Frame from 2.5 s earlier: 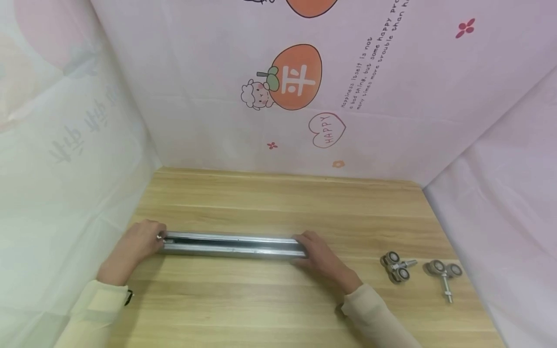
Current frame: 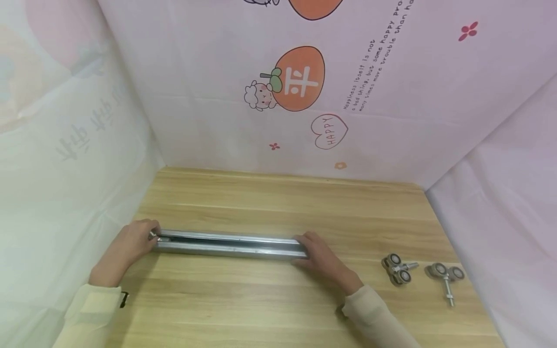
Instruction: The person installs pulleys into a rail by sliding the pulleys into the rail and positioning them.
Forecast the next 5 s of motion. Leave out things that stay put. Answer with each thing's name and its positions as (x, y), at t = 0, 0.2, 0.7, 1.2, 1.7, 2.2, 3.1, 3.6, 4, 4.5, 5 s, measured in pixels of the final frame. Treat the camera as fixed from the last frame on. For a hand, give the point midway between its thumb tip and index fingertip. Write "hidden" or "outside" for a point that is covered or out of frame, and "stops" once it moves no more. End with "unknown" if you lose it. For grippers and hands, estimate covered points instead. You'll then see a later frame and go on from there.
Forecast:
right hand: (298, 251) (298, 251) (298, 251) (306, 248) (331, 245) (374, 239) (419, 263) (416, 271) (413, 269) stops

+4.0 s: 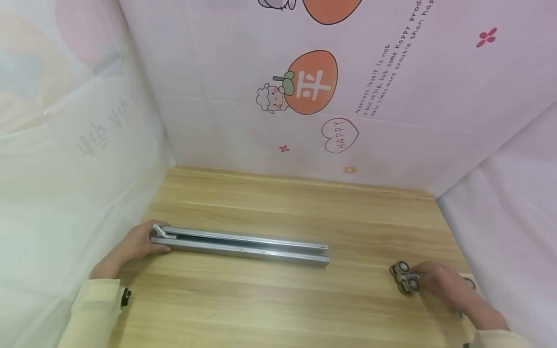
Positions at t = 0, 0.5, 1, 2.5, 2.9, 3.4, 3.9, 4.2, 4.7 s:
metal four-wheel pulley with bolt: (406, 277) (405, 276) (406, 278) (397, 278) (396, 278) (395, 277) (384, 269) (372, 264) (354, 258)
right hand: (422, 278) (419, 278) (420, 281) (403, 277) (403, 277) (402, 277) (392, 270) (383, 266) (365, 259)

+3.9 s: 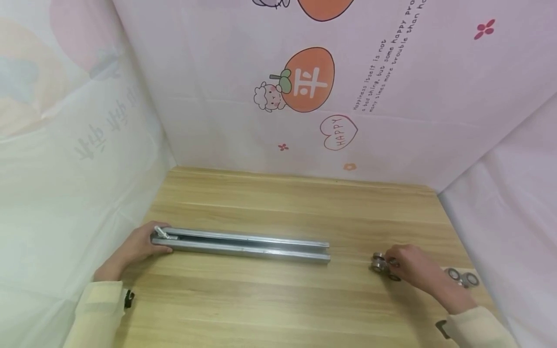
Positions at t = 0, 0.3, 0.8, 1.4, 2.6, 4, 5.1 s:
metal four-wheel pulley with bolt: (385, 265) (373, 261) (354, 255) (343, 255) (336, 253) (327, 251) (319, 249)
right hand: (393, 267) (385, 262) (366, 256) (355, 257) (344, 254) (332, 253) (323, 252)

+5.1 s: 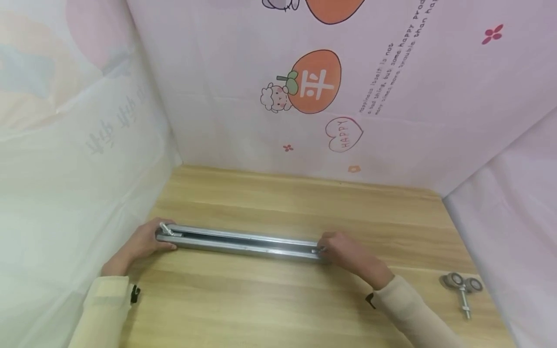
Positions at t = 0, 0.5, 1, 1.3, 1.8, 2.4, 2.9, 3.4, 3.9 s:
metal four-wheel pulley with bolt: (321, 250) (309, 248) (298, 246) (292, 246) (283, 245) (274, 244) (268, 243) (261, 242) (256, 242)
right hand: (326, 253) (314, 251) (303, 250) (297, 248) (288, 247) (278, 246) (271, 245) (265, 244) (260, 243)

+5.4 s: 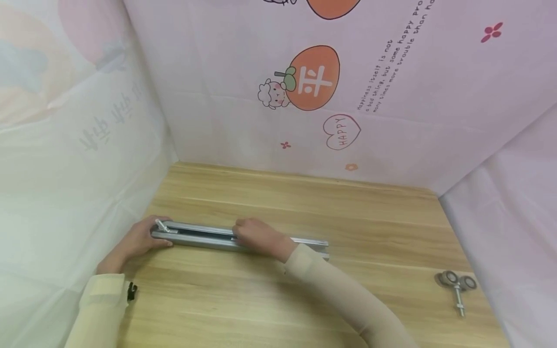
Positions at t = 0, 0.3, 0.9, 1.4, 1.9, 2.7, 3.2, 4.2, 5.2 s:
right hand: (242, 238) (240, 238) (254, 231) (285, 229) (322, 228) (375, 242) (426, 256) (456, 288) (460, 301)

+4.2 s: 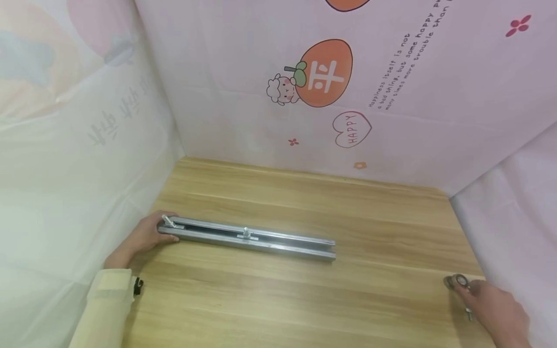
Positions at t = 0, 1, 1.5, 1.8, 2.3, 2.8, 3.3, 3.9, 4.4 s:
metal four-wheel pulley with bolt: (460, 285) (466, 286) (466, 284) (464, 281) (461, 275) (454, 274) (456, 276) (457, 275) (446, 271)
right hand: (466, 292) (470, 305) (475, 301) unknown

